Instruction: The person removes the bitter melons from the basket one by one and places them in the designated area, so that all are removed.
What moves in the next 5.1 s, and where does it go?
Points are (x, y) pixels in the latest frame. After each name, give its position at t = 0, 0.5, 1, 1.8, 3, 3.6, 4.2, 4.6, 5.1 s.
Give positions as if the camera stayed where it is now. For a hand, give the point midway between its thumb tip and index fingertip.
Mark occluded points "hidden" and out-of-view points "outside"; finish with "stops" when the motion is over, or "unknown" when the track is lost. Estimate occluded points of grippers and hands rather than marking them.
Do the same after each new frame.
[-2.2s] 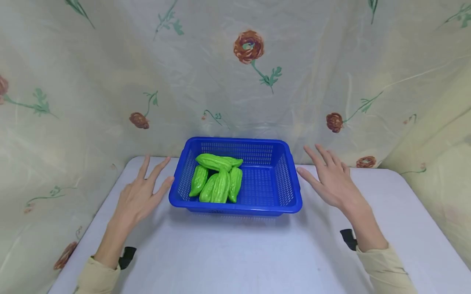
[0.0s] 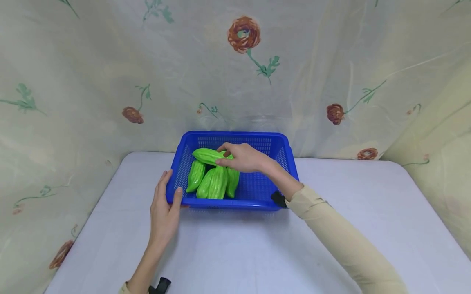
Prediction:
green bitter melon: (218, 183) (218, 183) (218, 184) (216, 180) (273, 151) (305, 153) (303, 170) (302, 173) (301, 173)
left hand: (186, 177) (191, 177) (193, 179) (194, 180) (196, 183) stops
right hand: (224, 157) (223, 161) (221, 165) (221, 164) (276, 135) (309, 141) (305, 156) stops

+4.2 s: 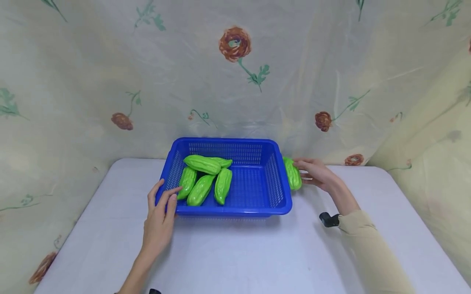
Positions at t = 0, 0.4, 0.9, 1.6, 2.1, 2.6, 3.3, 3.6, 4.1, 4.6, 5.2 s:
right hand: (295, 161) (293, 162) (293, 163) (300, 158) (287, 139) (252, 141) (236, 139) (232, 145) (231, 159) (230, 167) (229, 168)

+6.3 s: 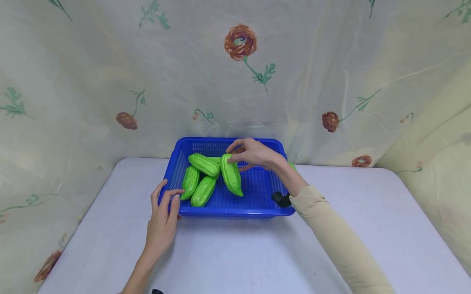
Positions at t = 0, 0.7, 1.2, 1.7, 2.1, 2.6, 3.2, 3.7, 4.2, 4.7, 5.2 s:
green bitter melon: (231, 175) (258, 164) (279, 159) (300, 160) (311, 166) (307, 175) stops
right hand: (233, 157) (257, 144) (280, 139) (303, 141) (309, 151) (308, 161) (308, 161) (308, 163) (307, 160) (300, 145) (276, 142)

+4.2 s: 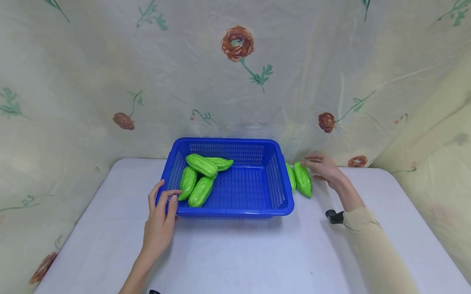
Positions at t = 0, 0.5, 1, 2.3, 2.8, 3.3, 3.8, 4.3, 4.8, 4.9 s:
right hand: (304, 160) (297, 146) (273, 142) (229, 145) (221, 148) (216, 154) (215, 163) (216, 161) (220, 147) (221, 145)

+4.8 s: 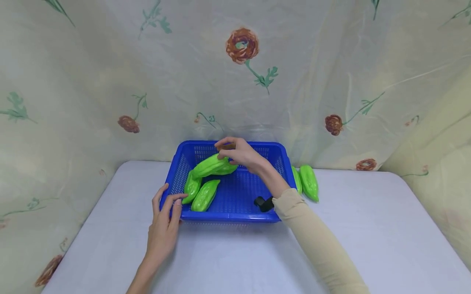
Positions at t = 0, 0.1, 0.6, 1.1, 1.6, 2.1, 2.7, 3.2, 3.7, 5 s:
green bitter melon: (210, 165) (212, 165) (224, 163) (268, 148) (311, 151) (325, 169) (332, 178) (330, 178) (324, 183) (324, 182)
right hand: (224, 150) (226, 148) (238, 141) (276, 132) (300, 141) (317, 149) (324, 157) (322, 157) (320, 161) (323, 161)

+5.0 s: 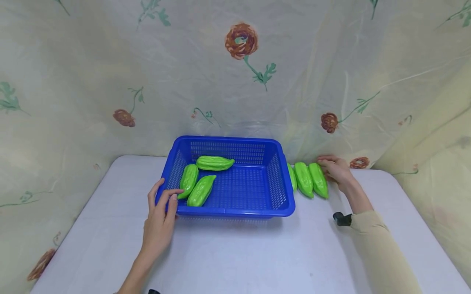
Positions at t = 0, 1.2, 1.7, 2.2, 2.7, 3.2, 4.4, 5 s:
right hand: (318, 158) (246, 135) (233, 141) (228, 142) (226, 146) (226, 152) (224, 164) (225, 160)

